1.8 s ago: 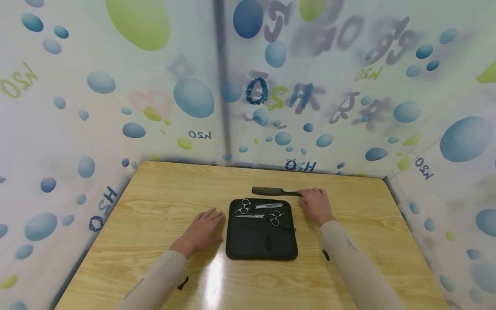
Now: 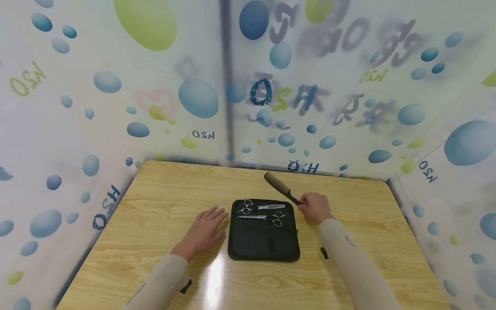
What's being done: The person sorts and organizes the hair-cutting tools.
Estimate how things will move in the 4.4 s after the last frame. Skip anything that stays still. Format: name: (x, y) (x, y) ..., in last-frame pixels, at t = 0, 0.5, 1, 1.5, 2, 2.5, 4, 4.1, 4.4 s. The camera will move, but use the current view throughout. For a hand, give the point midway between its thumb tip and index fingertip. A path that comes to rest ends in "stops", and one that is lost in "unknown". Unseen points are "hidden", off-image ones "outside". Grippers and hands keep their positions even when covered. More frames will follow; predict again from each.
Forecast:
black comb: (284, 189) (285, 187) (281, 188) (266, 195) (254, 210) (250, 221) (234, 238) stops
left hand: (222, 222) (222, 222) (229, 220) (234, 218) (235, 216) (236, 219) (217, 233) stops
right hand: (296, 205) (298, 205) (295, 205) (285, 210) (274, 218) (269, 226) (290, 218) (291, 221) (291, 230)

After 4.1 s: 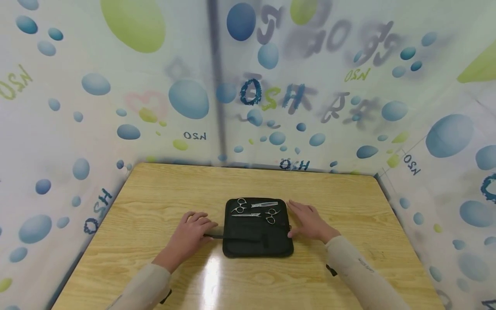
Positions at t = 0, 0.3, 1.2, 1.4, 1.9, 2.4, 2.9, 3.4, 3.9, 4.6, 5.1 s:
black comb: (228, 236) (230, 238) (232, 241) (234, 241) (239, 241) (244, 240) (249, 240) (253, 241) (254, 241) stops
left hand: (211, 233) (213, 235) (217, 239) (219, 240) (223, 239) (228, 239) (234, 240) (237, 239) (230, 240) (234, 240) (228, 240)
right hand: (283, 217) (283, 226) stops

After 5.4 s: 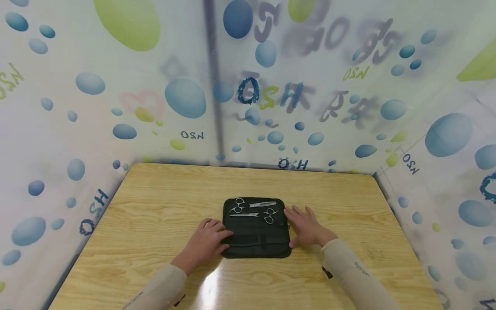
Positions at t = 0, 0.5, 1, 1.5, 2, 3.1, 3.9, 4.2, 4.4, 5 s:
left hand: (227, 240) (227, 240) (226, 239) (225, 239) (218, 228) (219, 212) (223, 209) (224, 206) stops
right hand: (282, 227) (282, 227) (283, 227) (282, 227) (285, 219) (279, 210) (277, 210) (277, 209) (277, 208) (278, 205)

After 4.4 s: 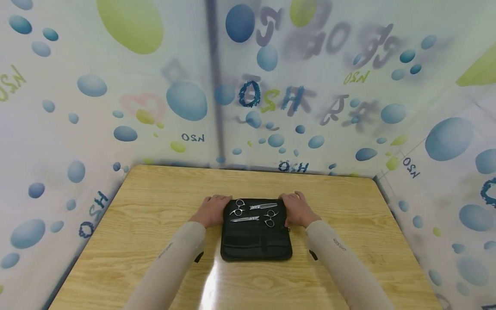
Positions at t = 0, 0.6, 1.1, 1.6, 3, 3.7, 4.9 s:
black comb: (257, 244) (257, 244) (256, 242) (255, 228) hidden hidden hidden
black zippered scissors case: (256, 230) (256, 230) (256, 227) (255, 218) (255, 226) stops
left hand: (224, 207) (224, 207) (222, 203) (221, 200) (219, 227) (219, 228) (239, 227)
right hand: (278, 211) (278, 208) (279, 204) (280, 199) (283, 228) (283, 232) (282, 215)

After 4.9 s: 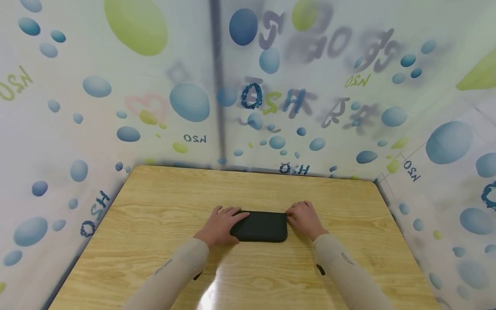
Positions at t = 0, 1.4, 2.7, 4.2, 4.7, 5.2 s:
right hand: (282, 216) (288, 219) (291, 231) (280, 246) (273, 247) (264, 246)

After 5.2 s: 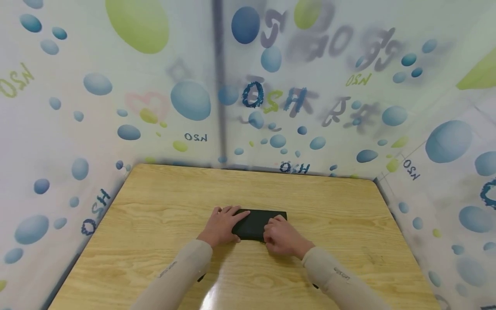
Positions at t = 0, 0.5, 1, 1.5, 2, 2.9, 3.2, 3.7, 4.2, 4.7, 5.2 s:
left hand: (241, 226) (231, 223) (229, 224) (230, 224) (230, 224) (230, 224) (230, 224) (230, 224) (230, 224) (231, 225) (233, 228)
right hand: (265, 244) (265, 243) (264, 245) (259, 245) (257, 243) (248, 243) (246, 242) (245, 244) (236, 243) (242, 241) (250, 238)

